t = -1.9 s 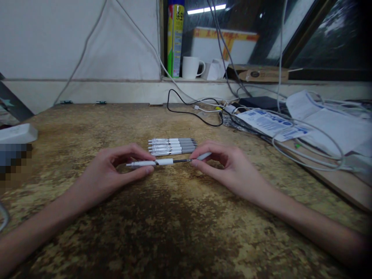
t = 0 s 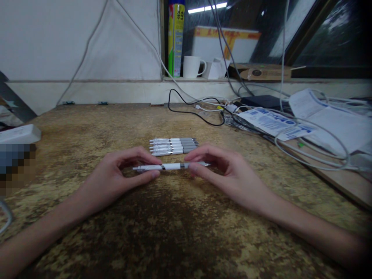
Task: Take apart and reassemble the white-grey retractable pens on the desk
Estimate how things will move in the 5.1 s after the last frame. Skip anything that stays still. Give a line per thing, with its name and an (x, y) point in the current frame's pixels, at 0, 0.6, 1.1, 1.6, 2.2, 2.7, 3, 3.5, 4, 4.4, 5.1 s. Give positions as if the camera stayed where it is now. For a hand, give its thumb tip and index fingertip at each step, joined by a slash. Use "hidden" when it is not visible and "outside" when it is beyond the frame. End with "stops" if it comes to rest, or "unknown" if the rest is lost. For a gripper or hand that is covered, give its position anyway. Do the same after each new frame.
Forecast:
white-grey retractable pen: (171, 167) (172, 168) (170, 165) (170, 166) (170, 165) (172, 170) (170, 169) (156, 161) (170, 176) (180, 168) (233, 146)
left hand: (160, 174)/(160, 168) (161, 175)/(161, 169) (160, 174)/(160, 168) (160, 173)/(160, 167) (158, 173)/(159, 166) (159, 176)/(157, 173) (160, 176)/(160, 170) (147, 154)/(155, 156) (167, 186)/(168, 190) (167, 186)/(168, 194) (158, 171)/(160, 180)
right hand: (189, 167)/(183, 164) (193, 161)/(183, 161) (192, 166)/(184, 159) (192, 162)/(196, 178) (189, 167)/(192, 178) (189, 167)/(207, 186) (191, 164)/(205, 189) (191, 165)/(185, 183) (183, 191)/(178, 171) (197, 157)/(197, 159) (253, 104)/(248, 128)

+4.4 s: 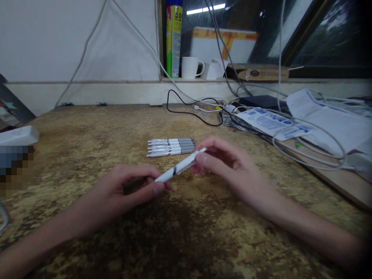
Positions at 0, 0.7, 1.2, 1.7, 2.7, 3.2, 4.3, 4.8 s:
white-grey retractable pen: (177, 169) (230, 147) (232, 146) (230, 147) (229, 149) (229, 149) (233, 145) (187, 184)
left hand: (165, 187)/(166, 195) (156, 172)/(158, 181) (154, 175)/(158, 181) (154, 177)/(157, 183) (155, 179)/(158, 185) (155, 180)/(158, 185) (155, 180)/(159, 185) (162, 187)/(168, 176)
right hand: (193, 157)/(194, 160) (249, 105)/(244, 129) (253, 106)/(243, 126) (250, 108)/(243, 120) (252, 108)/(249, 117) (251, 109)/(250, 114) (242, 116)/(242, 119) (187, 194)/(173, 186)

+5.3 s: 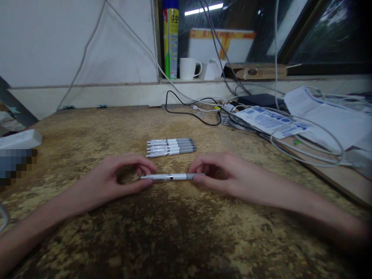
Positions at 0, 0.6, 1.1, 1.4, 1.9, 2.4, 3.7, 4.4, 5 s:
white-grey retractable pen: (174, 177) (175, 193) stops
white-grey retractable pen: (171, 153) (171, 153) (171, 153) (171, 153) (171, 153) (171, 153) (168, 173) (170, 176) (166, 169)
left hand: (152, 182)/(156, 175) (150, 202)/(155, 196) (150, 182)/(155, 181) (140, 157)/(142, 155) (140, 156)/(143, 156) (142, 158)/(146, 157) (154, 183)/(165, 173) (154, 180)/(155, 190) (155, 173)/(157, 179)
right hand: (193, 180)/(190, 182) (194, 197)/(194, 194) (193, 179)/(195, 183) (193, 168)/(199, 173) (203, 152)/(203, 154) (202, 151)/(201, 154) (186, 171)/(181, 177) (188, 173)/(196, 188) (185, 172)/(185, 173)

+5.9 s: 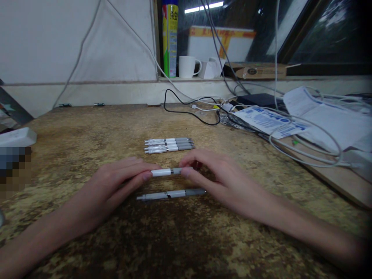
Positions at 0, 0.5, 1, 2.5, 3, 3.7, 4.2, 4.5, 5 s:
white-grey retractable pen: (163, 172) (164, 178) (164, 178) (148, 159) (152, 165) (137, 152) (137, 153) stops
grey pen grip section: hidden hidden hidden (206, 145) (203, 149) (198, 154) (198, 153) (204, 150) (204, 151)
black ink refill: hidden hidden hidden (175, 157) (173, 163) (176, 146) (173, 148) (172, 148) (171, 157)
left hand: (150, 177)/(161, 172) (154, 183)/(165, 177) (153, 180)/(155, 190) (147, 168)/(155, 156) (149, 174)/(160, 162) (141, 159)/(146, 147) (142, 159)/(147, 149) (143, 160)/(148, 151) (145, 161)/(151, 153)
right hand: (183, 173)/(181, 173) (179, 182)/(177, 180) (182, 183)/(180, 179) (198, 150)/(193, 154) (187, 161)/(187, 174) (200, 141)/(197, 158) (195, 148)/(193, 160) (194, 152)/(191, 157) (192, 159)/(191, 156)

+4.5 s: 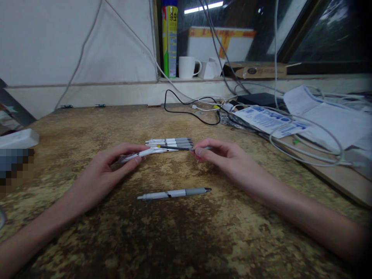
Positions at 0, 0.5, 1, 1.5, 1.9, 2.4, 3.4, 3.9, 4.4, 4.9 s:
white-grey retractable pen: (139, 154) (140, 156) (139, 157) (140, 158) (140, 159) (140, 158) (137, 153) (146, 164) (148, 170) (148, 172)
grey pen grip section: (204, 150) (204, 150) (198, 155) (200, 158) (199, 158) (199, 153) (207, 146) (204, 151) (198, 161) (198, 162)
black ink refill: (173, 148) (171, 157) (175, 152) (179, 157) (176, 150) (173, 147) (174, 146) (173, 159) (173, 168) (175, 171)
left hand: (144, 160)/(149, 151) (146, 161)/(151, 153) (145, 162)/(150, 154) (147, 163)/(151, 155) (147, 163)/(152, 155) (146, 163)/(151, 155) (144, 157)/(148, 150) (151, 169)/(156, 159) (153, 176)/(156, 169) (153, 178)/(157, 172)
right hand: (194, 151)/(192, 157) (192, 159)/(191, 156) (199, 142)/(195, 158) (200, 140)/(204, 162) (200, 141)/(201, 160) (195, 148)/(194, 155) (197, 150)/(196, 152) (193, 160)/(193, 159) (187, 170)/(187, 173) (186, 175)/(188, 176)

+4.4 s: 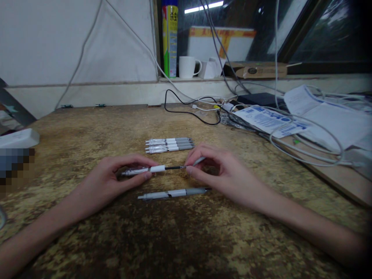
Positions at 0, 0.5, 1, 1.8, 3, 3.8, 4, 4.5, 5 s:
white-grey retractable pen: (148, 170) (148, 172) (149, 172) (146, 164) (163, 171) (164, 174) (162, 172) (164, 174) (162, 170)
grey pen grip section: (199, 160) (198, 162) (197, 161) (201, 150) hidden hidden hidden hidden hidden
black ink refill: (173, 167) (175, 170) (175, 168) (172, 158) hidden hidden hidden hidden hidden
left hand: (153, 175)/(156, 169) (154, 177)/(158, 171) (154, 177)/(158, 172) (152, 168)/(154, 165) (157, 177)/(161, 174) stops
right hand: (187, 170)/(188, 173) (186, 174)/(188, 176) (186, 173)/(185, 173) (192, 156)/(189, 153) (186, 174)/(178, 172) (186, 166)/(179, 165) (186, 168)/(180, 163) (186, 166)/(179, 166) (183, 173)/(180, 170)

